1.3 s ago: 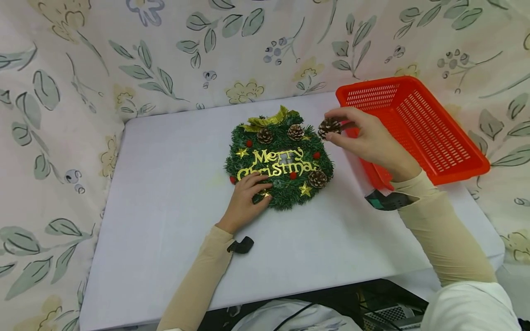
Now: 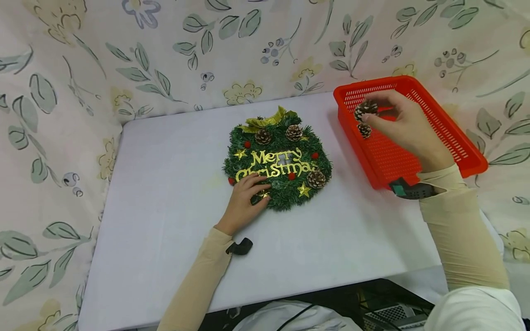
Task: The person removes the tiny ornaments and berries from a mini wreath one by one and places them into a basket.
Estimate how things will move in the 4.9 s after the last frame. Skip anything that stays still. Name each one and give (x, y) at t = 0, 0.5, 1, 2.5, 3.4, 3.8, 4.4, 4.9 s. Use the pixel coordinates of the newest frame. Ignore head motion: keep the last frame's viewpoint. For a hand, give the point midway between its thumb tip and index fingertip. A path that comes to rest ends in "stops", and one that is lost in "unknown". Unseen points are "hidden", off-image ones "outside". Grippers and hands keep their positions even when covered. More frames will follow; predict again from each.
white-tipped brown pine cone: (365, 111) (377, 111) (382, 113) (379, 126) (379, 133) (379, 131) (376, 137) (375, 141)
right hand: (364, 107) (377, 104) (383, 105) (378, 120) (376, 127) (378, 124) (375, 132) (373, 137)

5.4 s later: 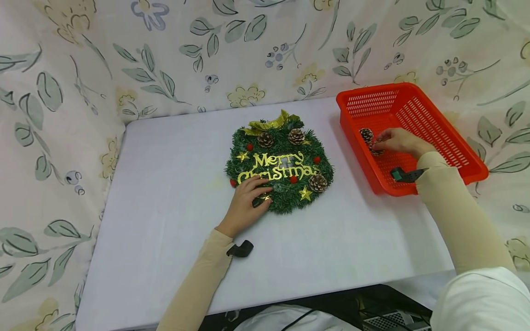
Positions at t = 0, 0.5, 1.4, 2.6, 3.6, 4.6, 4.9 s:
right hand: (376, 144) (379, 139) (377, 106) (343, 119) (323, 149) (315, 168) (314, 171)

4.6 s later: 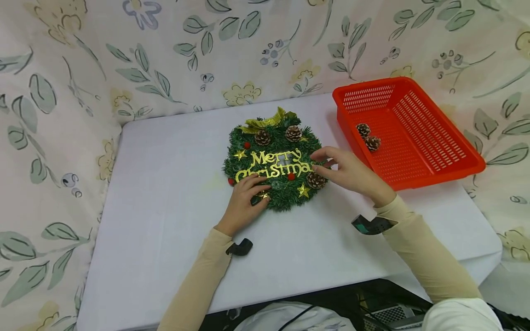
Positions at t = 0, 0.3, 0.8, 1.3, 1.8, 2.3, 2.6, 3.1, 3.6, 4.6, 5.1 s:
right hand: (312, 165) (312, 168) (312, 170) (313, 171) (312, 172) (312, 171) (312, 172) (312, 174) (310, 178) stops

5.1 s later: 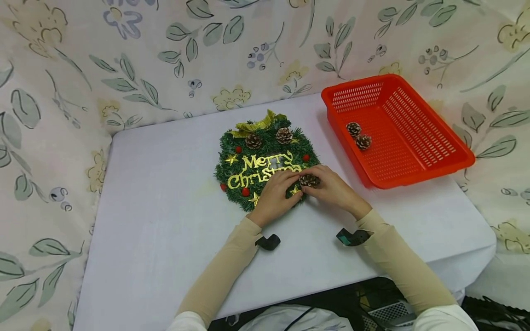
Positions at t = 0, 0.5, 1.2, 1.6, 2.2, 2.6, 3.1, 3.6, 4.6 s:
white-tipped brown pine cone: (309, 180) (309, 180) (310, 178) (311, 177) (312, 172) (311, 170) (312, 168) (314, 163) (322, 151)
right hand: (300, 182) (301, 181) (302, 178) (303, 177) (303, 173) (303, 172) (302, 169) (305, 165) (314, 152)

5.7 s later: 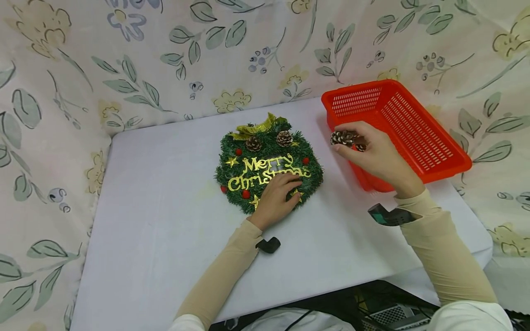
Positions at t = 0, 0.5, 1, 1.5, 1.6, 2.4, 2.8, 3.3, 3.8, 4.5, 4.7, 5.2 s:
white-tipped brown pine cone: (342, 139) (354, 132) (365, 126) (374, 117) (375, 115) (379, 113) (381, 113) (377, 117) (375, 124) (374, 135) (372, 140) (371, 144)
right hand: (335, 140) (346, 132) (358, 125) (367, 115) (368, 113) (374, 110) (375, 109) (374, 113) (373, 117) (372, 130) (370, 135) (371, 138)

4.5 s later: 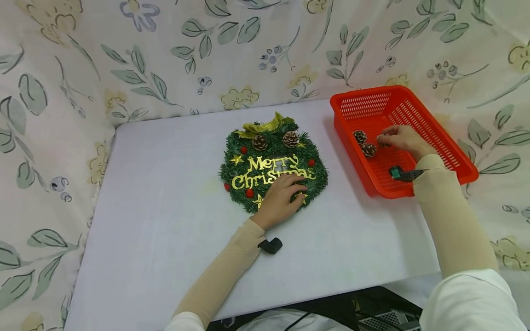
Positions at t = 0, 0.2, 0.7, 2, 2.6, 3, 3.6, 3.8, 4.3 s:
white-tipped brown pine cone: (384, 141) (382, 145) (380, 150) stops
right hand: (380, 135) (378, 140) (378, 143) (382, 110) (368, 90) (353, 87) (326, 90) (319, 93) (309, 99)

